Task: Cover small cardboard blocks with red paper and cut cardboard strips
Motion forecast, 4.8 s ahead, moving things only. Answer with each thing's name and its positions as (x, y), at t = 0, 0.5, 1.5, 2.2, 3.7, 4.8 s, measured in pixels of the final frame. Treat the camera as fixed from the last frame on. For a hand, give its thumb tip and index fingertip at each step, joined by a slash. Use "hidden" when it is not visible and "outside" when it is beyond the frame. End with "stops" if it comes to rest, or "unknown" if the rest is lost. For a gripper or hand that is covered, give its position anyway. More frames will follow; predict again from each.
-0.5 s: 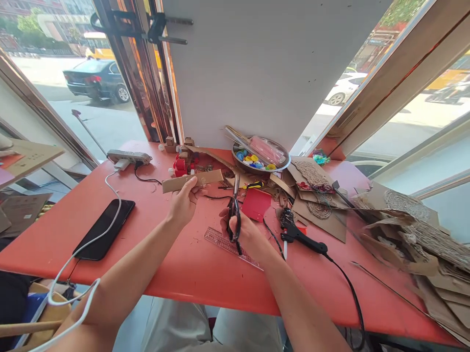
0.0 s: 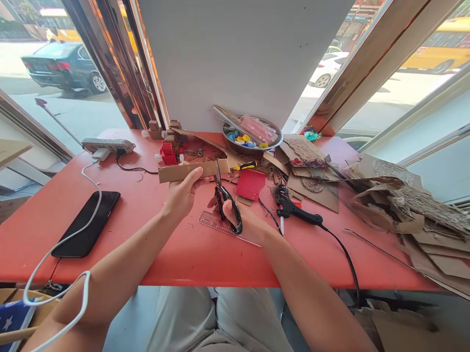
brown cardboard strip: (194, 170) (195, 171) (196, 172) (208, 188) (205, 195) (206, 198)
black-handled scissors: (225, 201) (226, 200) (227, 201) (243, 187) (222, 215) (222, 216)
left hand: (206, 167)/(190, 169) (209, 169)/(188, 170) (214, 172)/(189, 174) (233, 203)/(212, 187) (208, 165)/(198, 177) (213, 167)/(201, 181)
right hand: (223, 196)/(210, 213) (212, 195)/(216, 208) (209, 191)/(222, 210) (217, 185)/(227, 200) (202, 207)/(213, 221) (209, 205)/(209, 222)

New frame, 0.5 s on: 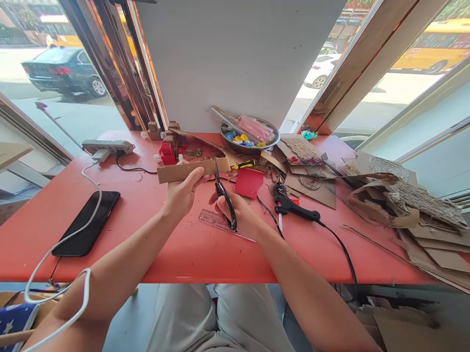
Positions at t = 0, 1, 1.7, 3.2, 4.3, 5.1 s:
brown cardboard strip: (193, 169) (194, 170) (206, 186) (204, 193) (205, 196) (207, 201)
black-handled scissors: (224, 197) (225, 197) (239, 184) (219, 211) (220, 212) (222, 208)
left hand: (207, 167)/(186, 168) (212, 170)/(187, 173) (230, 199)/(210, 185) (206, 163)/(197, 175) (211, 166)/(199, 179) (212, 173)/(205, 183)
right hand: (210, 191)/(214, 206) (207, 188)/(220, 208) (215, 181)/(225, 197) (200, 203)/(211, 218) (206, 201)/(208, 219) (208, 194)/(206, 219)

